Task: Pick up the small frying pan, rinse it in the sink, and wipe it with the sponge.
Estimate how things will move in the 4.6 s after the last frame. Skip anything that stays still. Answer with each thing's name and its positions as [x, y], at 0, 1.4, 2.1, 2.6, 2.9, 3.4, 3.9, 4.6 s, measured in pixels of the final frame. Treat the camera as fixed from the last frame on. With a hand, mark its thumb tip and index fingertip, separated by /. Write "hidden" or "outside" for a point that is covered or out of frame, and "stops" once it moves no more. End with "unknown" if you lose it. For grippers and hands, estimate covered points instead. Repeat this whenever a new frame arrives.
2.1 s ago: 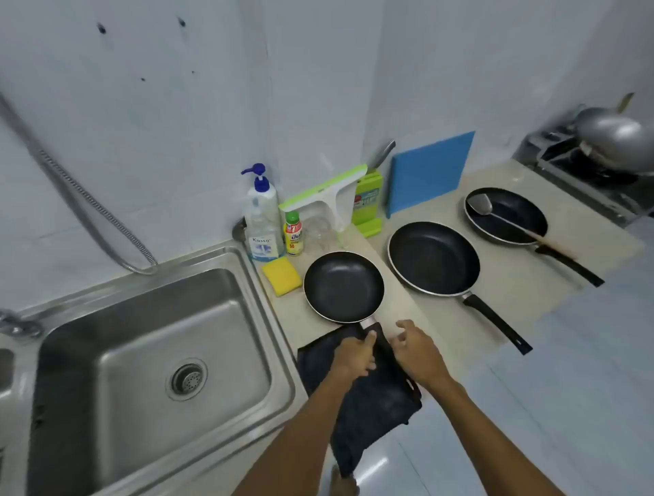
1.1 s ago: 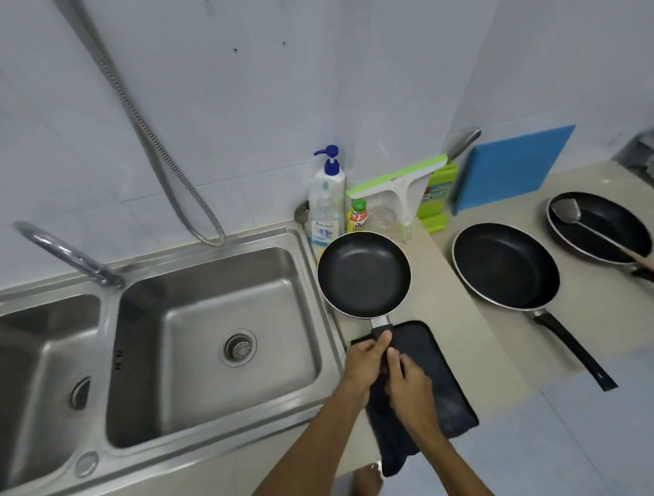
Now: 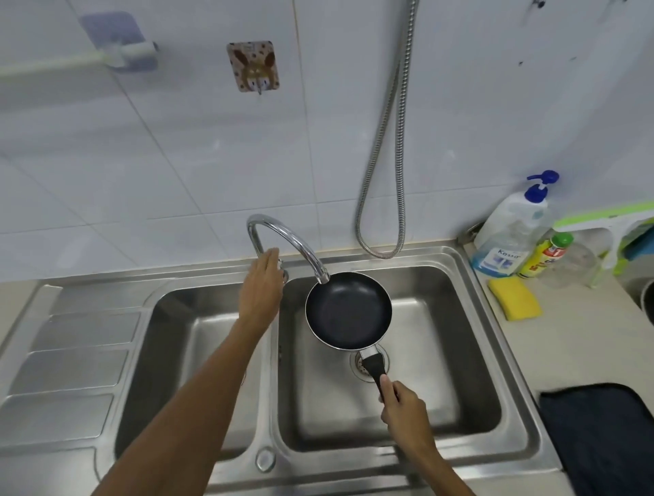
small black frying pan: [348, 311] [339, 322] [354, 313] [366, 305] [377, 305] [375, 307] [350, 315] [343, 324]
yellow sponge: [514, 298] [514, 298] [514, 298] [514, 298] [502, 287] [385, 317] [355, 345] [342, 309]
left hand: [277, 274]/[275, 256] [271, 276]/[272, 274] [361, 352]/[368, 387] [405, 349]/[407, 363] [412, 351]/[412, 371] [405, 356]/[403, 379] [369, 370]/[367, 393] [343, 379]/[334, 391]
right hand: [385, 378]/[384, 408] [378, 387]/[376, 417] [392, 384]/[384, 413] [448, 349]/[454, 351] [499, 298]/[513, 289] [391, 329]/[385, 314] [351, 346]/[360, 343] [330, 300]/[332, 301]

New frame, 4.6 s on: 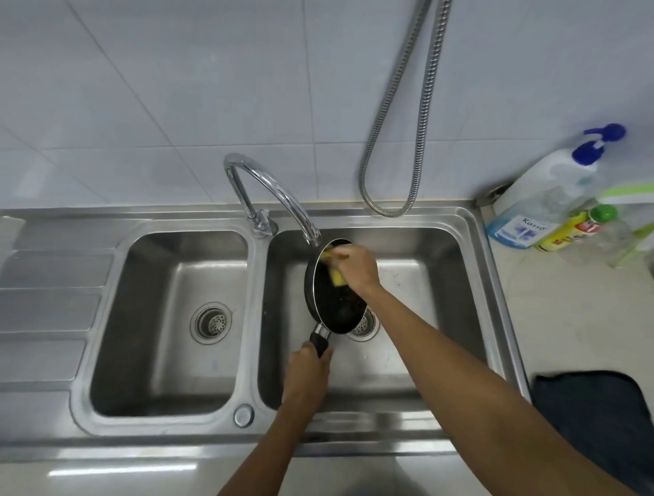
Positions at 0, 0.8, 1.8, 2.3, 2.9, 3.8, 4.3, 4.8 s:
small black frying pan: [335, 287] [363, 274] [364, 281] [387, 284] [370, 294] [361, 294] [347, 297] [383, 287]
yellow sponge: [335, 270] [349, 293] [369, 300] [352, 282] [358, 302] [365, 329] [423, 267] [518, 270]
left hand: [330, 345]/[319, 355] [364, 337]/[357, 355] [381, 336]/[375, 357] [399, 341]/[396, 361] [390, 350]/[386, 371] [374, 354]/[373, 368] [346, 359]/[337, 354] [372, 335]/[379, 370]
right hand: [323, 260]/[325, 260] [348, 296]/[345, 292] [370, 295]/[372, 291] [347, 290]/[355, 286] [372, 266]/[378, 279] [357, 323]/[354, 324] [415, 260]/[415, 256] [506, 283]/[519, 268]

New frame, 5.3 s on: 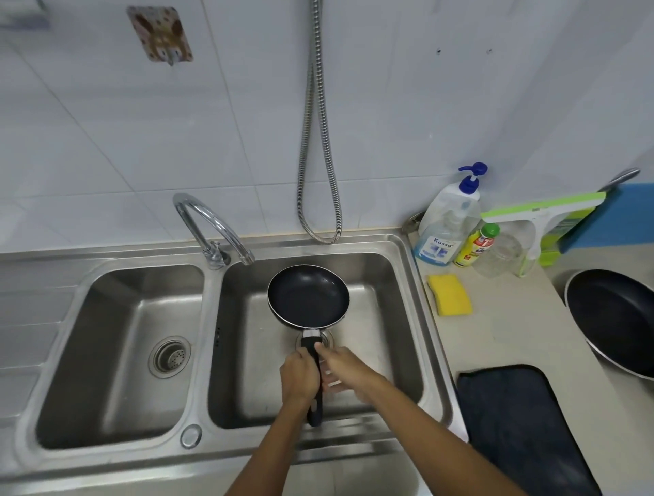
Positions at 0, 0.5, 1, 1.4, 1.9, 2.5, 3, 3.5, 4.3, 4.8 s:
small black frying pan: [309, 297] [286, 298] [281, 300] [275, 312] [286, 309] [284, 297] [292, 308] [299, 309] [308, 301] [304, 295]
left hand: [298, 350]/[315, 365] [270, 353]/[275, 368] [215, 260]/[217, 247] [198, 303]/[216, 272] [193, 299]/[211, 281] [194, 294]/[210, 280] [209, 286]/[209, 278] [199, 275]/[209, 265] [244, 306]/[232, 294] [324, 338]/[317, 374]
right hand: [318, 344]/[316, 368] [297, 346]/[287, 357] [295, 358]/[287, 371] [289, 368]/[282, 381] [300, 359]/[293, 373] [298, 346]/[292, 358] [312, 353]/[307, 366] [319, 357]/[331, 358] [317, 352]/[324, 359] [321, 345]/[310, 365]

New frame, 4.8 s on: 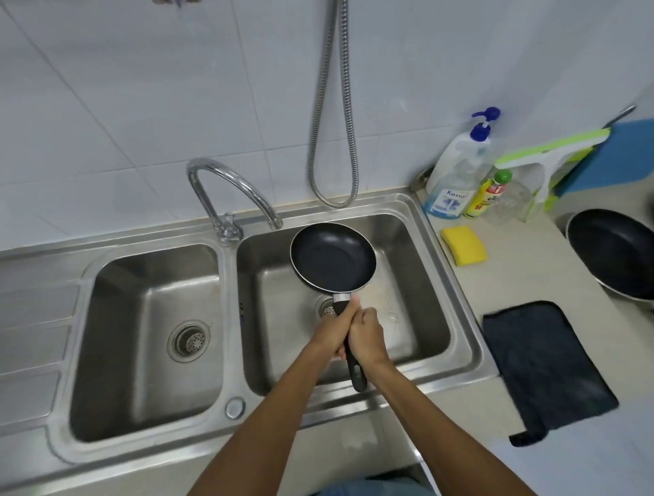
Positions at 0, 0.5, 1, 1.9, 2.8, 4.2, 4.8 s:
small black frying pan: [333, 258] [354, 248] [410, 257] [354, 263] [353, 244] [388, 228] [373, 241]
dark cloth: [548, 366] [548, 366] [543, 372] [359, 256] [399, 250] [394, 273] [390, 252]
left hand: [360, 296]/[357, 331] [374, 297]/[373, 314] [426, 307]/[414, 331] [363, 328]/[356, 349] [373, 290]/[368, 315] [407, 316]/[383, 322] [368, 311]/[360, 318]
right hand: [356, 303]/[347, 324] [493, 322]/[489, 316] [532, 356]/[531, 351] [371, 262]/[364, 245] [427, 212]/[413, 212] [375, 217]/[363, 242] [371, 249]/[367, 243]

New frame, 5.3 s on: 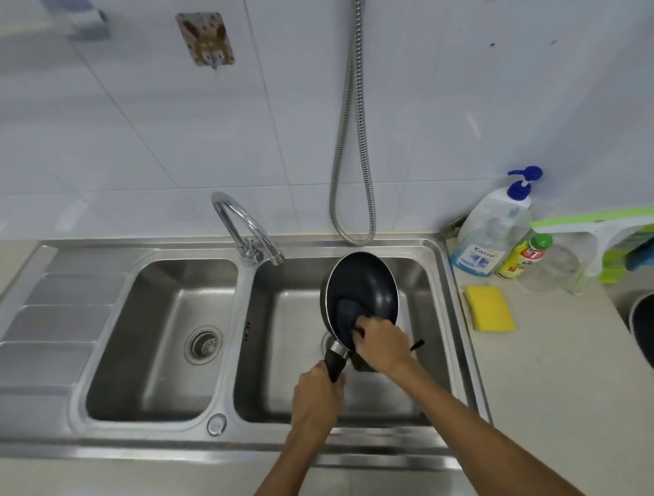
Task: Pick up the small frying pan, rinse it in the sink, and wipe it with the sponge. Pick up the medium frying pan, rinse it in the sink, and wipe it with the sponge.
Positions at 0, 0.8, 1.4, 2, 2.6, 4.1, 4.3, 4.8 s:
small black frying pan: [361, 299] [356, 286] [376, 284] [517, 313] [540, 332] [587, 346] stops
medium black frying pan: [644, 327] [644, 327] [644, 327] [644, 327] [644, 327] [644, 327] [644, 327] outside
dark cloth: [358, 327] [528, 430] [539, 471] stops
left hand: [340, 371]/[331, 372] [363, 369]/[349, 386] [399, 365]/[415, 405] [613, 424]/[610, 468] [634, 435]/[632, 472] outside outside outside
right hand: [355, 331]/[357, 331] [516, 368]/[513, 385] [452, 413]/[440, 423] [635, 471]/[600, 468] outside/[631, 487] outside outside outside

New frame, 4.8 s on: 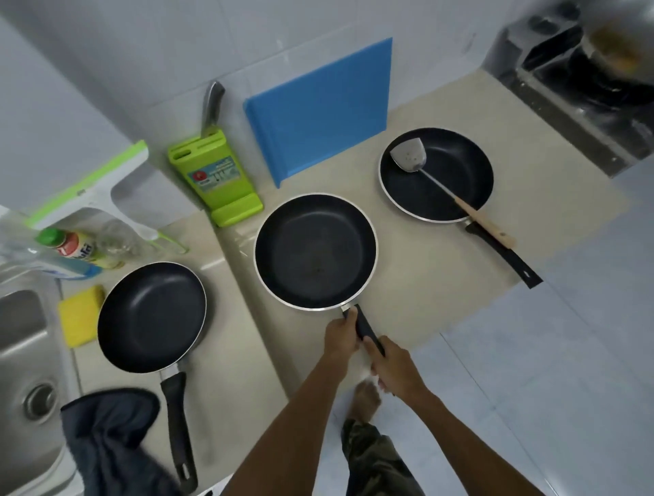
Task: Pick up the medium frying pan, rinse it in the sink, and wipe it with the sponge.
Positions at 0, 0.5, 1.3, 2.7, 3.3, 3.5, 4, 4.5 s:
medium black frying pan: [316, 252] [330, 253] [62, 329] outside outside outside outside outside
left hand: [355, 308]/[363, 331] [373, 329]/[378, 338] [101, 472]/[123, 483] outside outside outside outside outside
right hand: [365, 338]/[371, 357] [372, 356]/[371, 379] outside outside outside outside outside outside

